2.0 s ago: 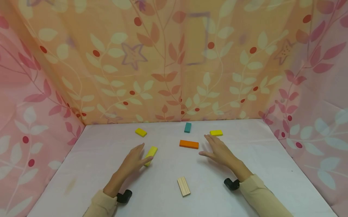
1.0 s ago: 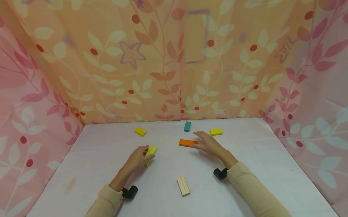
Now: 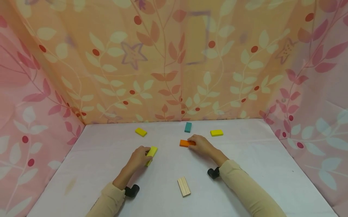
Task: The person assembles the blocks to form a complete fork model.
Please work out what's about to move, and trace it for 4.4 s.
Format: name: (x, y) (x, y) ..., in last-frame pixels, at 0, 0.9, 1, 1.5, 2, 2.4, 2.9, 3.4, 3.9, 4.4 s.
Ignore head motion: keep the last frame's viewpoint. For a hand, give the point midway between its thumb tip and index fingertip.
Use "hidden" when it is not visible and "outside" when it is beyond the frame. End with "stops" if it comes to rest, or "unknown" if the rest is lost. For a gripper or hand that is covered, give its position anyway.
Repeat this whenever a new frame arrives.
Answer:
long yellow block: (151, 156) (151, 156) (151, 156) (156, 156) (163, 155) (169, 157) (175, 158) stops
left hand: (150, 154) (150, 154) (150, 154) (155, 154) (162, 154) (168, 155) (175, 157) stops

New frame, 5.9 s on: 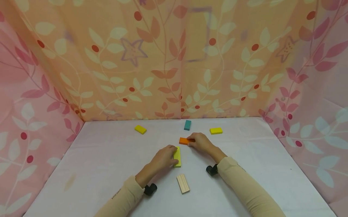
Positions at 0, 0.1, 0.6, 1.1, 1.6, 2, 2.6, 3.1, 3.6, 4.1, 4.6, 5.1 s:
long orange block: (189, 142) (189, 142) (189, 141) (188, 142) (188, 142) (188, 142) (186, 142) (182, 141) (178, 142) (175, 143) stops
right hand: (186, 143) (187, 142) (187, 142) (187, 142) (188, 142) (190, 143) (189, 143) (185, 142) (179, 143) (177, 144) stops

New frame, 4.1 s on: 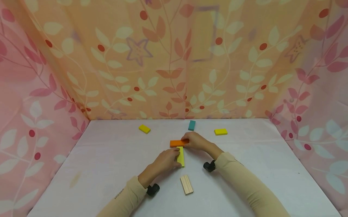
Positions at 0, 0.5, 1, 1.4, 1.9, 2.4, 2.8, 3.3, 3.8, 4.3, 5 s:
left hand: (181, 162) (181, 162) (180, 161) (179, 159) (180, 155) stops
right hand: (181, 145) (181, 146) (181, 146) (181, 146) (181, 146) (181, 146) (181, 145) (183, 144) (191, 151) (190, 164) (185, 187)

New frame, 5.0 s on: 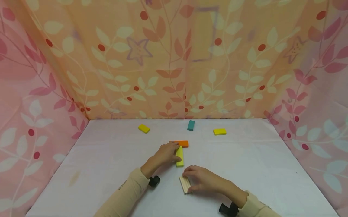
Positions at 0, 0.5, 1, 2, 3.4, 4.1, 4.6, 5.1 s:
natural wood block: (186, 184) (186, 184) (186, 184) (185, 182) (181, 174) stops
right hand: (184, 186) (185, 188) (185, 188) (184, 186) (180, 178) stops

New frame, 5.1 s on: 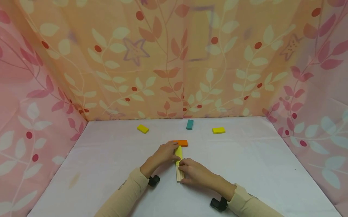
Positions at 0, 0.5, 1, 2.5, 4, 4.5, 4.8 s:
right hand: (179, 177) (179, 177) (179, 177) (191, 154) (216, 130) stops

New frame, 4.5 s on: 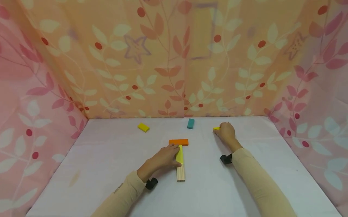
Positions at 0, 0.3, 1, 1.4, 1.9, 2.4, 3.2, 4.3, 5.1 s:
short yellow block: (219, 130) (220, 129) (219, 128) (214, 125) (206, 123) (198, 123) (190, 128) (185, 134) (185, 134)
right hand: (217, 130) (218, 130) (217, 129) (212, 125) (203, 124) (195, 125) (188, 130) (182, 135) (183, 135)

